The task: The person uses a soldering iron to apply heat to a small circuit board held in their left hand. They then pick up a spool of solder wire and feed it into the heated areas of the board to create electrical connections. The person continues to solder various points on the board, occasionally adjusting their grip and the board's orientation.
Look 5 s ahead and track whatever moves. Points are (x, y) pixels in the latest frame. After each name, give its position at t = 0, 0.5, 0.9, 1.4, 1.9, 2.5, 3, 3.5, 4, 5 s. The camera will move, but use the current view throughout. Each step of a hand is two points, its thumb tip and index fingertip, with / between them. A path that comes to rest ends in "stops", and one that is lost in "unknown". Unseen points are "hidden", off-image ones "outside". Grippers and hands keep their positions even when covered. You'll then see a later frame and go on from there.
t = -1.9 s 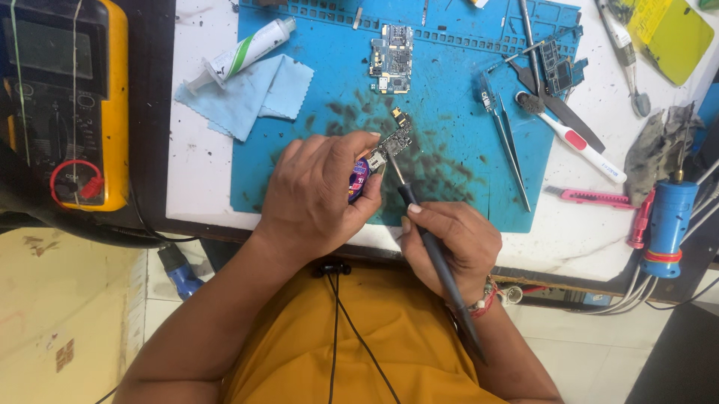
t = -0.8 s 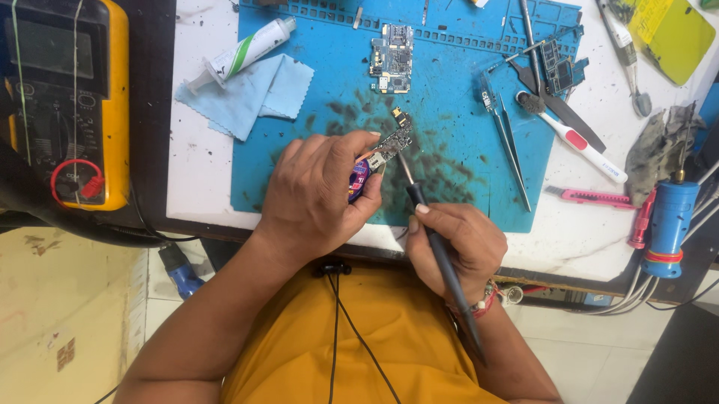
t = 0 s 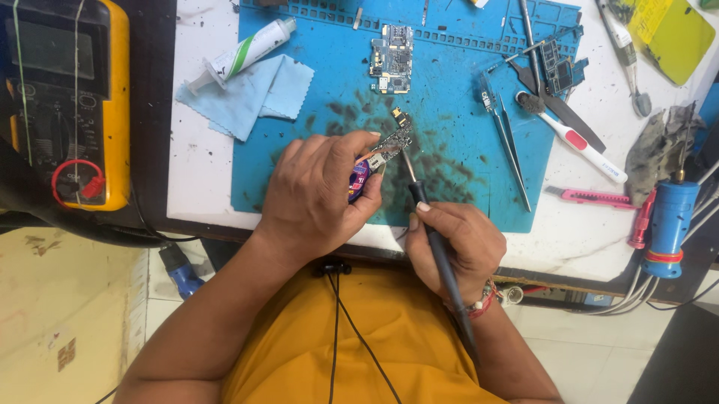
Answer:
soldering iron with dark handle: (439, 250) (447, 245) (453, 233) (403, 188) (408, 188) (418, 211) (444, 245) (429, 255) stops
small narrow dark circuit board: (390, 147) (390, 147) (386, 153) (380, 151) (388, 149) (375, 164) (386, 172) stops
small purple wire spool: (357, 180) (356, 181) (356, 174) (293, 169) (292, 183) (305, 201) (322, 193) (338, 186) (353, 179) (352, 178)
left hand: (376, 177)/(370, 134) (375, 175)/(372, 145) (354, 152)/(356, 142) (316, 156)/(310, 143) (317, 188)/(291, 137) (315, 202)/(307, 180) (359, 172)/(361, 153) (361, 172)/(363, 155) (363, 182)/(359, 137) (362, 187)/(359, 133)
right hand: (416, 216)/(423, 207) (428, 213)/(439, 203) (423, 200)/(438, 180) (357, 166)/(407, 128) (357, 170)/(412, 128) (394, 190)/(410, 168) (423, 221)/(442, 198) (401, 225)/(415, 212) (399, 225)/(408, 214) (399, 223)/(409, 212)

